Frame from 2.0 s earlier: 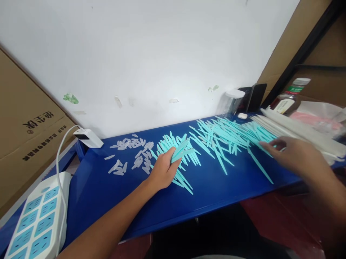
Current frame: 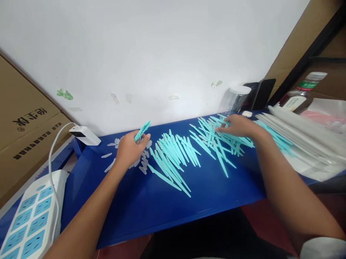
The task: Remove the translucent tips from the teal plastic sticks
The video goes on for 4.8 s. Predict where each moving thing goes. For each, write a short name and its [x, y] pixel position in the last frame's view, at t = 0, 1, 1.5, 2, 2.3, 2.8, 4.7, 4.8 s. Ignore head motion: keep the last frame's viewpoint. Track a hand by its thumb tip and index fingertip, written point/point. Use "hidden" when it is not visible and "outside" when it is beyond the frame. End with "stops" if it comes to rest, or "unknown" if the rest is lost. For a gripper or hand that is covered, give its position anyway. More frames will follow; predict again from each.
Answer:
small bunch of teal sticks: [142, 132] [152, 142] stops
left hand: [150, 136]/[145, 143] [172, 144]/[173, 150] [168, 143]/[169, 146] stops
right hand: [215, 129]/[224, 130] [179, 144]/[177, 141] [224, 121]/[233, 122] [206, 134]/[222, 136] [203, 121]/[215, 122] [196, 121]/[210, 121] [216, 93]/[214, 97] [215, 94]/[213, 98]

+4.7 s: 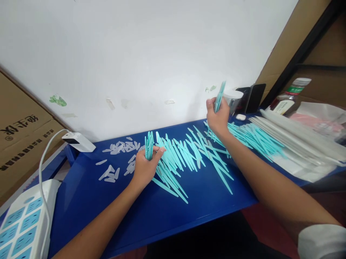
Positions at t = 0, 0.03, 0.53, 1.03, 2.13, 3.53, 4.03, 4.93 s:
large bunch of tipped teal sticks: [219, 99] [218, 100] [208, 113] [209, 117] [207, 127] [195, 128] [195, 138] [193, 133]
right hand: [211, 99]/[209, 102] [210, 99]/[208, 102] [202, 110]/[206, 121] [203, 111]/[203, 124] [204, 138]/[208, 137] [193, 132]/[195, 134] [194, 154]/[196, 149] [191, 138]/[196, 139]

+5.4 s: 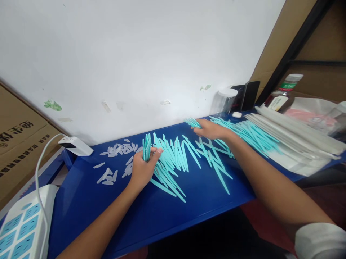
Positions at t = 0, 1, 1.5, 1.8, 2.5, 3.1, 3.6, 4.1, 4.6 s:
large bunch of tipped teal sticks: [195, 124] [212, 152] [212, 151] [218, 142] [248, 145] [243, 152] [251, 152] [257, 154] hidden
right hand: [194, 130]/[196, 131] [212, 159]/[219, 162] [215, 159]/[219, 158] [214, 149]/[215, 144] [227, 142]/[232, 146] [222, 147]/[227, 154] [230, 147]/[232, 149] [235, 149]/[240, 157] unknown

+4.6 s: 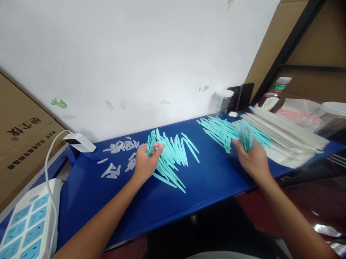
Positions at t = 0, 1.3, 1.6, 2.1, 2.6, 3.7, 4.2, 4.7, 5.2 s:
small bunch of teal sticks: [151, 145] [151, 145] [154, 146] [152, 145] hidden [133, 147] [140, 151] [141, 139] [140, 140]
teal plastic stick: hidden hidden hidden hidden [166, 142] [178, 135] [179, 134] [169, 145] [170, 146]

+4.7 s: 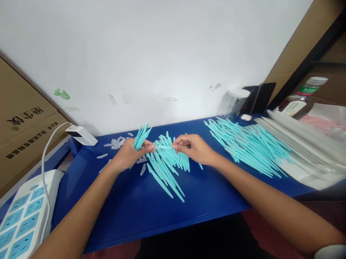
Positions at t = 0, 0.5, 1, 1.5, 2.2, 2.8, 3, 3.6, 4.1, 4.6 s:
small bunch of teal sticks: [141, 138] [140, 138] [140, 137] [136, 148] [141, 143] [141, 138] [140, 138] [145, 140] [135, 136] [143, 148]
teal plastic stick: [171, 147] [171, 148] [179, 139] [228, 123] hidden hidden hidden hidden hidden hidden
teal plastic stick: hidden hidden hidden [195, 146] [192, 142] [191, 137] [180, 141] [176, 148] [215, 124] hidden
teal plastic stick: hidden hidden hidden [196, 155] [196, 155] [196, 155] [196, 155] [196, 155] [196, 155] [189, 143]
left hand: [155, 147]/[154, 149] [156, 147]/[154, 148] [154, 142]/[152, 148] [142, 165]/[140, 164] [151, 158]/[148, 158] [156, 147]/[155, 146] [156, 146]/[156, 146] [161, 152]/[160, 149] [145, 144]/[141, 146] [148, 162]/[144, 162]
right hand: [173, 147]/[173, 150] [174, 147]/[174, 150] [183, 137]/[182, 139] [228, 125]/[229, 126] [194, 152]/[201, 151] [194, 141]/[195, 143] [187, 141]/[187, 147] [180, 147]/[181, 154] [216, 126]/[213, 130] [194, 146]/[197, 146]

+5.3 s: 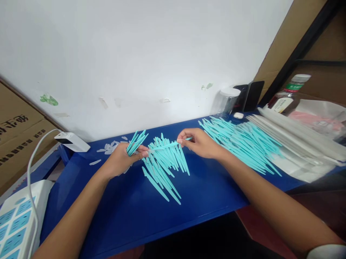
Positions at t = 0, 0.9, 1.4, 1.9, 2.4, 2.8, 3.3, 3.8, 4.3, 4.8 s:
small bunch of teal sticks: [136, 143] [128, 141] [129, 143] [135, 145] [136, 144] [138, 149] [135, 142] [134, 141] [132, 141] [139, 145]
teal plastic stick: [170, 145] [219, 120] hidden hidden hidden hidden hidden hidden hidden hidden
teal plastic stick: hidden hidden [183, 157] [177, 145] [178, 133] [176, 134] [169, 140] [168, 142] [187, 125] hidden
left hand: [149, 154]/[148, 153] [136, 146]/[129, 153] [137, 152]/[130, 154] [143, 154]/[136, 157] [143, 158]/[138, 153] [143, 155]/[137, 159] [144, 146]/[143, 151] [148, 148]/[146, 148] [142, 145]/[140, 147] [145, 149]/[137, 156]
right hand: [178, 141]/[179, 144] [221, 124]/[222, 127] [179, 158]/[186, 157] [186, 148]/[187, 149] [187, 136]/[187, 138] [186, 137]/[186, 138] [180, 137]/[180, 139] [178, 139]/[179, 142] [197, 126]/[196, 128] [188, 144]/[193, 144]

